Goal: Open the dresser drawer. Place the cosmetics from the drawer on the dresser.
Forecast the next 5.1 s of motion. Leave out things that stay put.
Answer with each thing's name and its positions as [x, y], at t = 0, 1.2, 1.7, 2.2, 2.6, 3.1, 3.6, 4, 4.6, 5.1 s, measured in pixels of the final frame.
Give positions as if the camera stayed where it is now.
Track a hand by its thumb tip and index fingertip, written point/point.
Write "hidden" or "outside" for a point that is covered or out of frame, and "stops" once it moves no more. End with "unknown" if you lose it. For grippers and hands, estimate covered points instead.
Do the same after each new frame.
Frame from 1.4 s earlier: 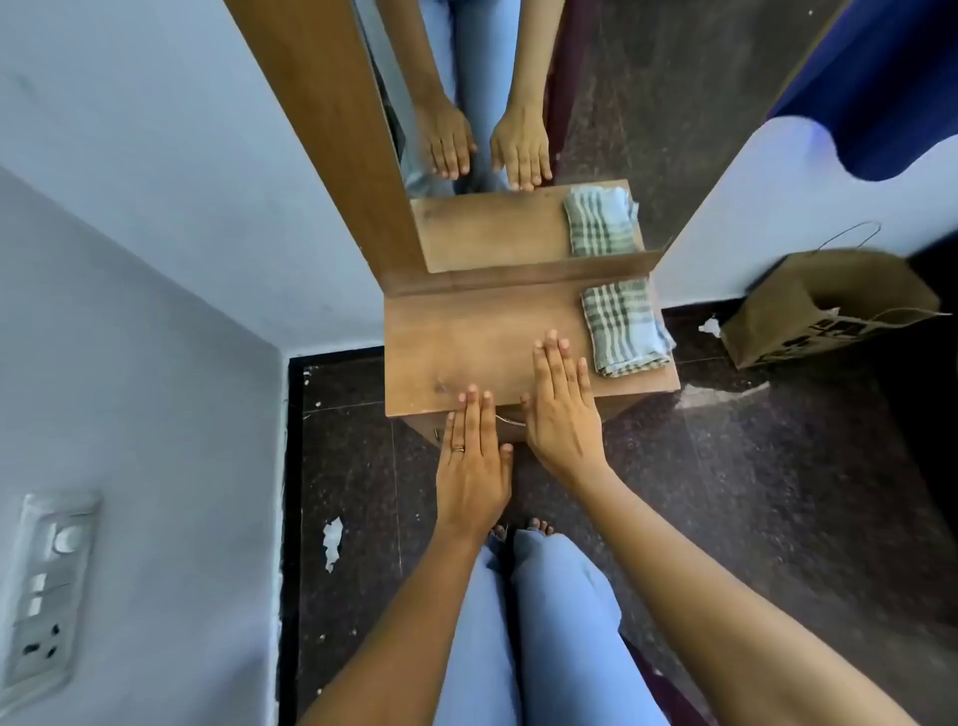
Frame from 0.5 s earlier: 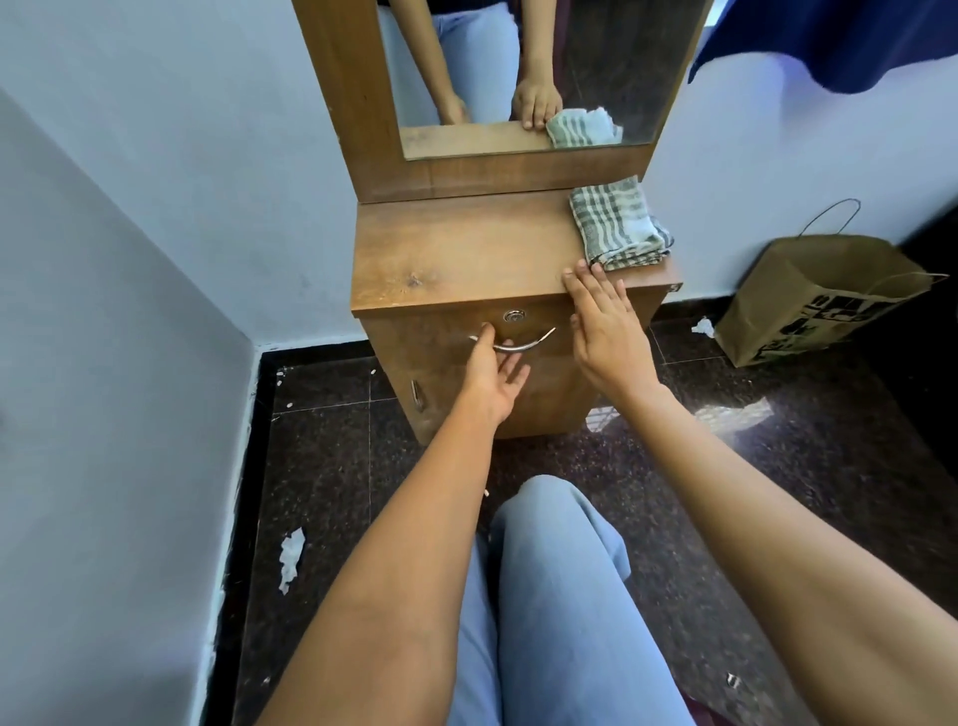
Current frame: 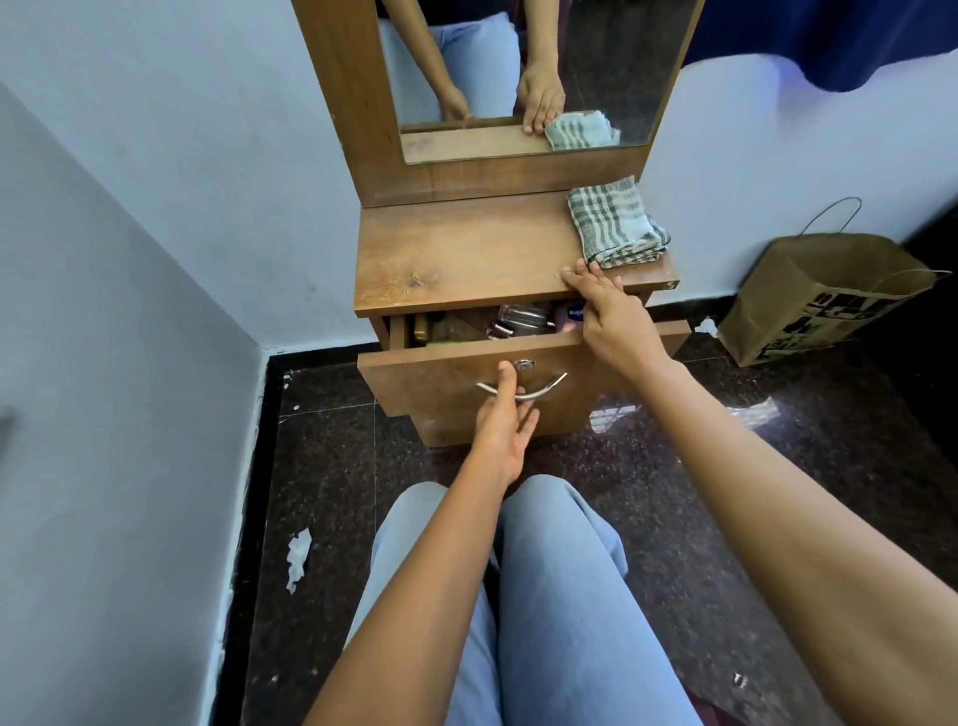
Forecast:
wooden dresser drawer: [521, 364] [527, 430] [536, 426] stops
beige nail polish bottle: hidden [501, 385] [501, 385] [501, 385] [497, 371] [449, 233] [424, 203] stops
green nail polish bottle: hidden [520, 387] [520, 387] [520, 387] [520, 387] [520, 387] [515, 378] [513, 378] [463, 200] [455, 197]
left hand: [515, 364]/[528, 382] [552, 524]/[548, 519] [523, 487]/[523, 486] [511, 388]/[503, 361] [499, 352]/[493, 344] [451, 200]/[440, 205] [426, 166]/[412, 166] [423, 168]/[404, 164] [412, 277]/[407, 282] [406, 282]/[400, 286]
right hand: [593, 307]/[566, 266] [591, 322]/[566, 268] [571, 346]/[561, 316] [610, 375]/[605, 343] [590, 380]/[585, 356] [523, 371]/[531, 343] [510, 384]/[517, 356] [514, 379]/[514, 361] [472, 191]/[466, 169] [462, 182]/[455, 162]

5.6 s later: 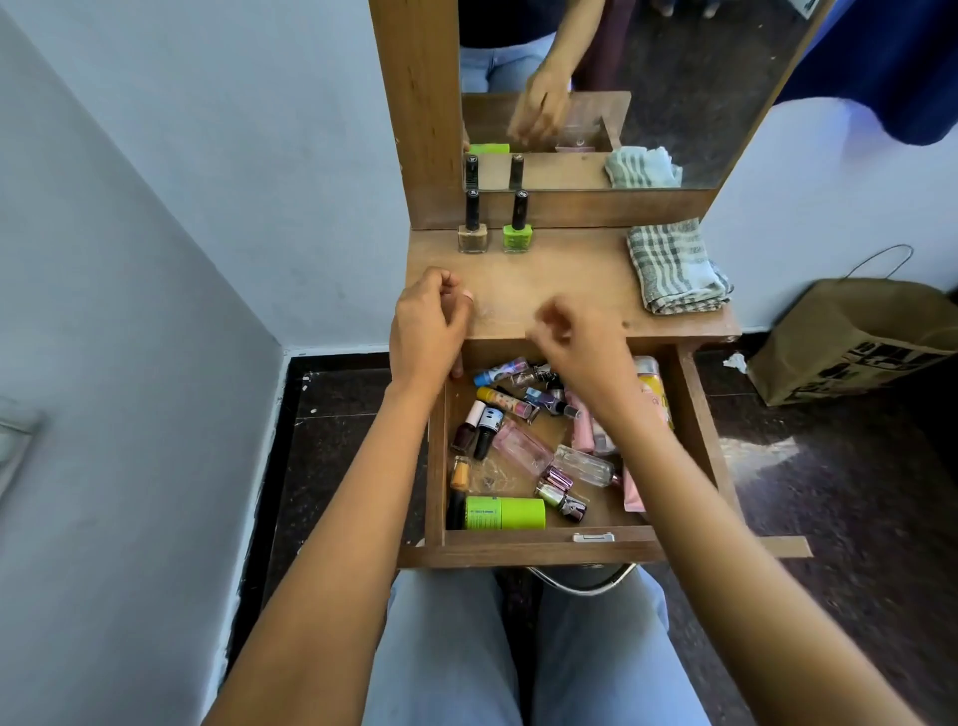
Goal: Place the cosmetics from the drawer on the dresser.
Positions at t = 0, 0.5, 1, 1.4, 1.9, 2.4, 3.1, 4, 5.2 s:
small dark blue spray bottle: [546, 401] [546, 400] [540, 292] [503, 249] [504, 246] [497, 242] stops
yellow lip balm tube: [506, 401] [506, 401] [506, 401] [506, 401] [506, 401] [495, 399] [492, 289] [463, 246] [463, 246]
blue lip balm tube: [500, 371] [500, 371] [500, 371] [500, 371] [500, 371] [500, 371] [500, 371] [500, 371] [516, 341]
left hand: [464, 289]/[455, 283] [468, 280]/[451, 271] [460, 284]/[447, 270] [463, 285]/[445, 274] [450, 281]/[428, 273] [444, 298]/[427, 278] stops
right hand: [530, 329]/[536, 317] [558, 410]/[560, 398] [548, 270]/[553, 250] [510, 227]/[507, 213] [507, 231]/[515, 202] [524, 412]/[519, 400] [497, 272]/[501, 258] [465, 221]/[467, 202] [511, 345]/[512, 328]

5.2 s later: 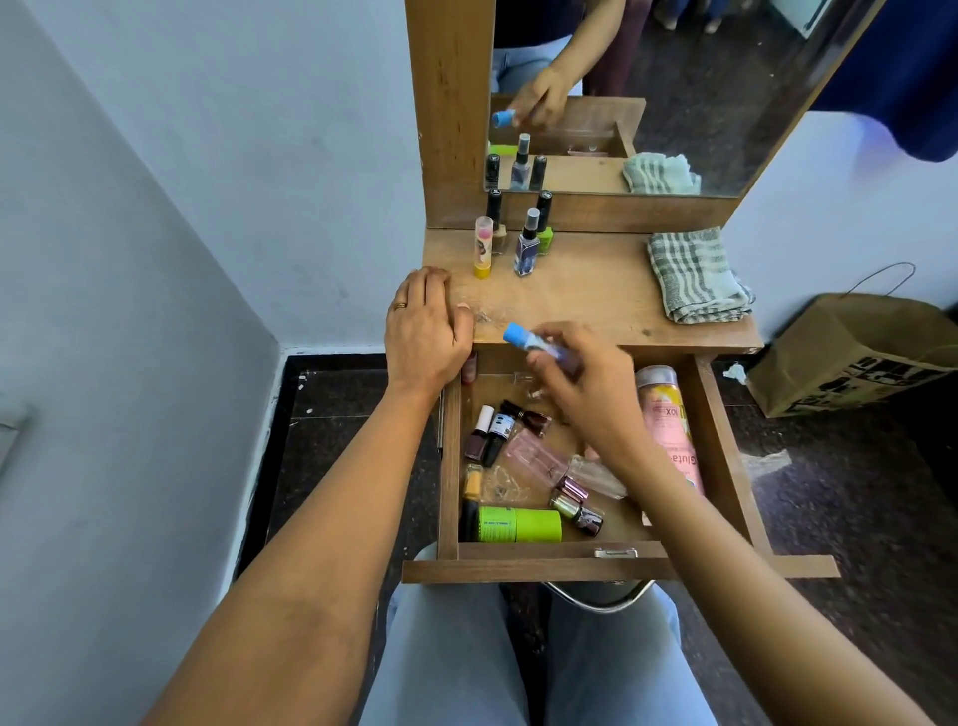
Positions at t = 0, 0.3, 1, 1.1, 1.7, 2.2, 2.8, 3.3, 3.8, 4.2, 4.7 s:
blue lip balm tube: [537, 346] [537, 277] [513, 257] stops
glitter nail polish with wide black cap: [546, 383] [546, 383] [546, 383] [546, 383] [560, 345] [573, 309] [562, 249] [581, 243] [558, 247] stops
right hand: [534, 350]/[534, 332] [525, 283]/[544, 259] [502, 267]/[522, 249] [516, 272]/[539, 263] [543, 398]/[538, 381] [564, 315]/[572, 300] [560, 254]/[564, 238] [576, 237]/[578, 235] [546, 258]/[563, 227] [527, 319]/[532, 319] [466, 391]/[471, 379]

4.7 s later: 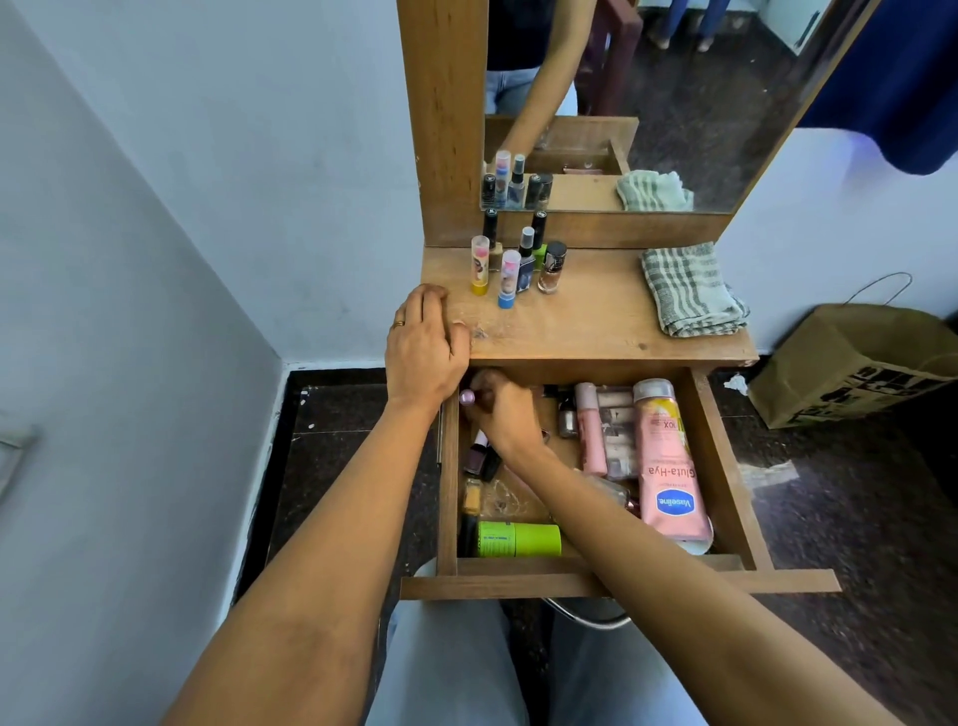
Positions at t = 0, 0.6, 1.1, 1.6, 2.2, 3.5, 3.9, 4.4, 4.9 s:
red and pink lip balm tube: [470, 395] [562, 300] [538, 274] stops
dark red nail polish with black cap: [525, 432] [525, 432] [525, 432] [525, 432] [577, 340] [574, 246] stops
black nail polish with pale blue label: [491, 463] [491, 463] [491, 463] [491, 463] [491, 463] [491, 463] [501, 401] [517, 302] [513, 307]
right hand: [465, 406]/[469, 394] [547, 311]/[554, 305] [531, 288]/[536, 279] [521, 418]/[532, 410] [571, 343]/[572, 326] [497, 465]/[482, 452] [490, 452]/[482, 454] [515, 299]/[517, 287] [515, 295]/[519, 285]

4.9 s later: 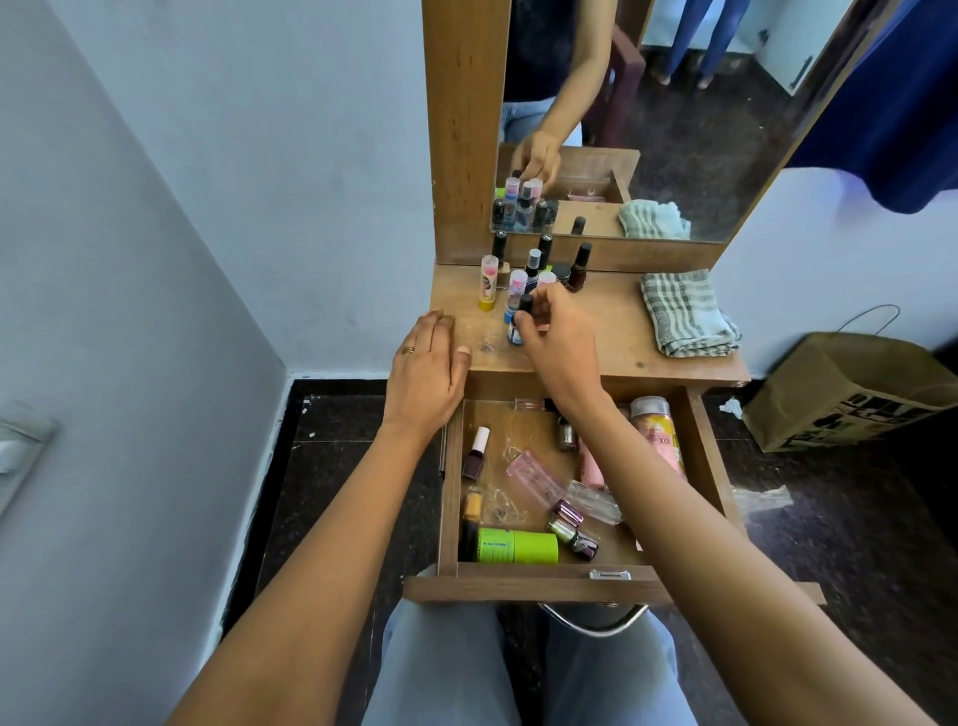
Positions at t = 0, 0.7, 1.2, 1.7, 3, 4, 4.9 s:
maroon nail polish with white cap: [474, 455] [473, 452] [497, 363] [460, 258] [453, 256] stops
yellow nail polish bottle: [472, 515] [472, 515] [472, 515] [472, 515] [472, 515] [488, 465] [457, 283]
left hand: [462, 345]/[448, 316] [455, 364]/[443, 323] [456, 365]/[431, 323] [457, 364]/[431, 321] [455, 366]/[431, 325] [454, 368]/[434, 325] [446, 368]/[430, 319]
right hand: [521, 312]/[525, 304] [470, 442]/[487, 448] [488, 362]/[502, 355] [477, 228]/[467, 215] [499, 501]/[487, 481] [511, 460]/[515, 435] [472, 246]/[457, 236]

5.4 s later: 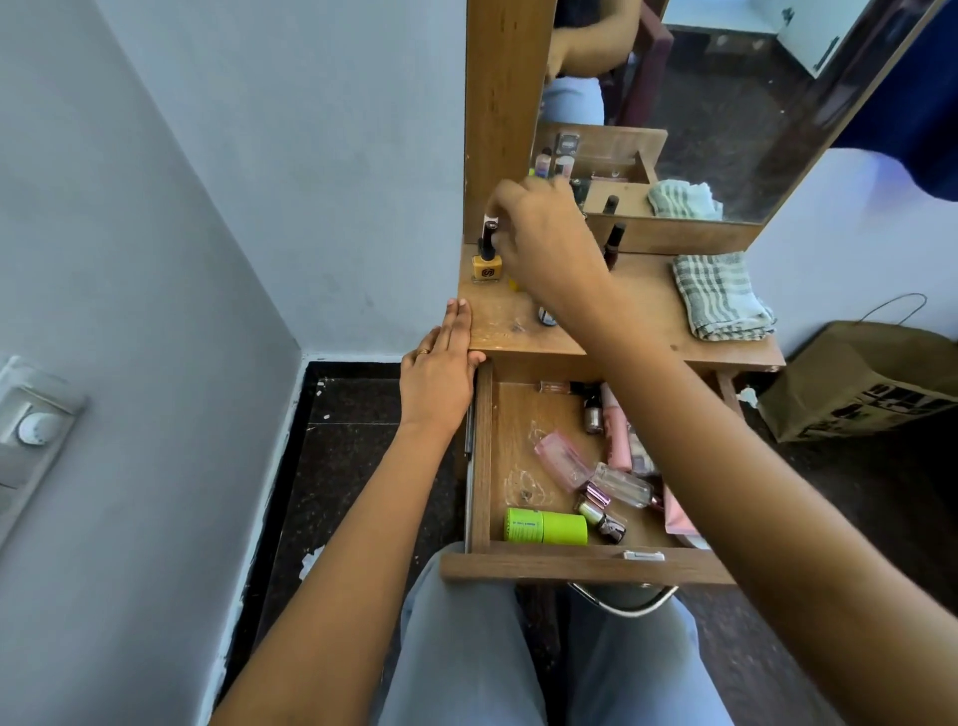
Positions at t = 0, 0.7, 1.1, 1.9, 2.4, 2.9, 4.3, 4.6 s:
lime green cylindrical container: [545, 527] [542, 529] [536, 457] [493, 280] [502, 273] stops
translucent pink perfume bottle: [569, 466] [569, 466] [569, 466] [569, 466] [569, 466] [557, 456] [530, 288] [532, 289]
right hand: [511, 220]/[499, 209] [524, 531]/[522, 503] [529, 437]/[528, 438] [508, 273]/[498, 238] [533, 272]/[523, 233] [565, 475]/[576, 445] [528, 298]/[536, 237] [535, 279]/[543, 233]

